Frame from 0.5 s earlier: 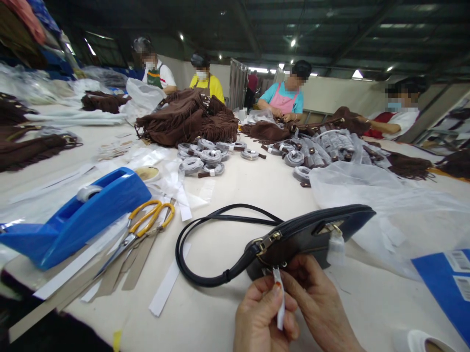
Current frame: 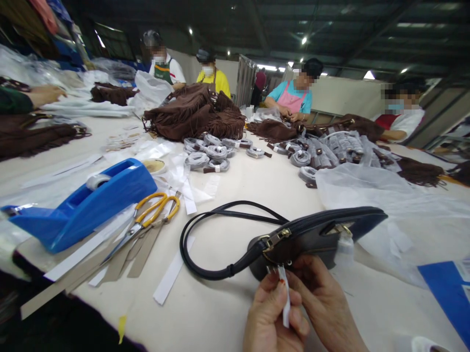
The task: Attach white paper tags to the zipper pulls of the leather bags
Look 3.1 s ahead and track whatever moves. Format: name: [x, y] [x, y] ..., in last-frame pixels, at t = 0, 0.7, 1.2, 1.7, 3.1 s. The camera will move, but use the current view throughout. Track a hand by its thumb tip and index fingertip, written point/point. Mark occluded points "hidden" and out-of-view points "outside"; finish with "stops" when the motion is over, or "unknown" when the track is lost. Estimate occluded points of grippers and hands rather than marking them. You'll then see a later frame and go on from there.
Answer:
white paper tag: [285, 294] [282, 282] [281, 285] [281, 299] [286, 305]
left hand: [287, 279]/[279, 274] [289, 285]/[279, 278] [288, 279]/[283, 281] [288, 283]/[284, 291] [295, 290]/[285, 286]
right hand: [285, 271]/[290, 271] [295, 286]/[291, 294] [291, 280]/[287, 289] [299, 282]/[298, 300] [292, 296]/[290, 310]

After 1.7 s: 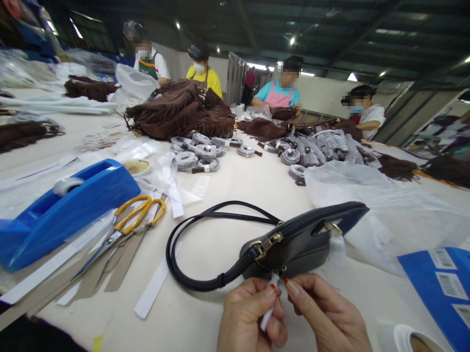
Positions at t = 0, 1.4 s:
left hand: [276, 285]/[273, 294] [283, 293]/[275, 287]
right hand: [288, 284]/[287, 302] [281, 298]/[279, 312]

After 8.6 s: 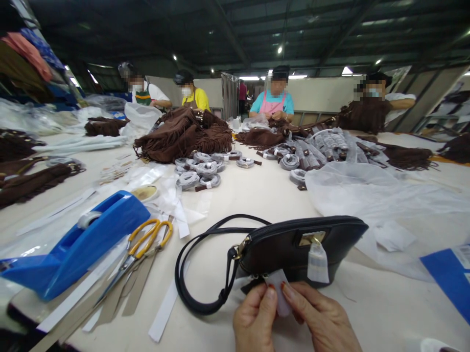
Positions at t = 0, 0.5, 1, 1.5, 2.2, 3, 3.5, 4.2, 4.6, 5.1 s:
white paper tag: [279, 290] [278, 290] [275, 286] [270, 281] [270, 280] [275, 284] [276, 283] [275, 283] [270, 282] [268, 284]
right hand: [281, 290]/[278, 301] [282, 288]/[276, 296] [280, 284]/[277, 288] [288, 304]/[275, 285] [284, 308]/[277, 277] [284, 294]/[280, 294] [279, 297]/[277, 296] [283, 301]/[277, 283] [288, 309]/[275, 283] [284, 312]/[270, 288]

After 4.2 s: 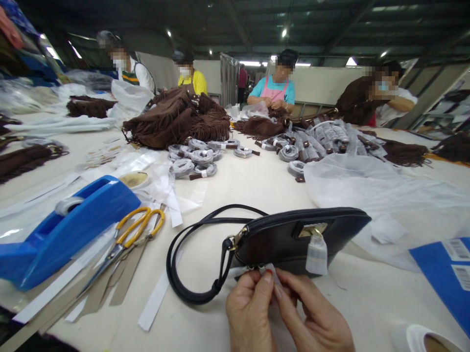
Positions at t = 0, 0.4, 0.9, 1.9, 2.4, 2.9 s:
white paper tag: [270, 274] [266, 274] [264, 275] [267, 275] [270, 287] [268, 283]
left hand: [269, 271]/[271, 275] [276, 274]/[273, 275] [271, 276]/[272, 277] [266, 273]/[272, 289] [263, 267]/[271, 284] [264, 271]/[272, 284]
right hand: [278, 292]/[273, 274] [284, 300]/[271, 275] [279, 303]/[267, 280] [278, 306]/[263, 288] unknown

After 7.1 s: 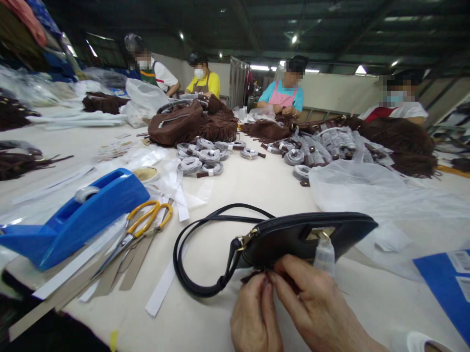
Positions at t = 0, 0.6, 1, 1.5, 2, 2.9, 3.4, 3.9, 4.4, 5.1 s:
white paper tag: [266, 276] [269, 278] [268, 294] [271, 292] [270, 293] [273, 302] [273, 299] [271, 289] [272, 281] [272, 283]
left hand: [266, 286]/[262, 277] [273, 276]/[273, 280] [277, 279]/[272, 285] [281, 283]/[275, 287] [277, 277]/[275, 286] [277, 283]/[280, 297] [275, 284]/[272, 287] [273, 282]/[269, 280] [272, 285]/[267, 279] [271, 282]/[271, 286]
right hand: [276, 272]/[279, 290] [284, 276]/[282, 292] [291, 276]/[280, 274] [272, 269]/[279, 275] [270, 267]/[278, 274] [275, 278]/[276, 292] [276, 277]/[283, 298] [274, 276]/[279, 300] [284, 287]/[274, 288] [289, 289]/[279, 294]

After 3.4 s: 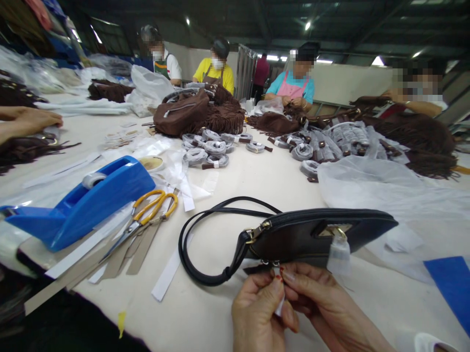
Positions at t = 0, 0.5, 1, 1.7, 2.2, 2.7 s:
black leather handbag: [316, 238] [316, 238] [316, 238] [316, 239] [319, 249] [319, 247]
white paper tag: [280, 291] [278, 281] [279, 274] [279, 276] [283, 290] [282, 297]
left hand: [283, 277]/[279, 280] [281, 275]/[276, 273] [279, 277]/[274, 272] [278, 275]/[277, 278] [292, 289]/[282, 293] [295, 290]/[285, 297]
right hand: [284, 270]/[290, 291] [282, 269]/[286, 293] [293, 281]/[282, 281] [297, 282]/[287, 288] [277, 274]/[279, 287] [274, 280]/[274, 283]

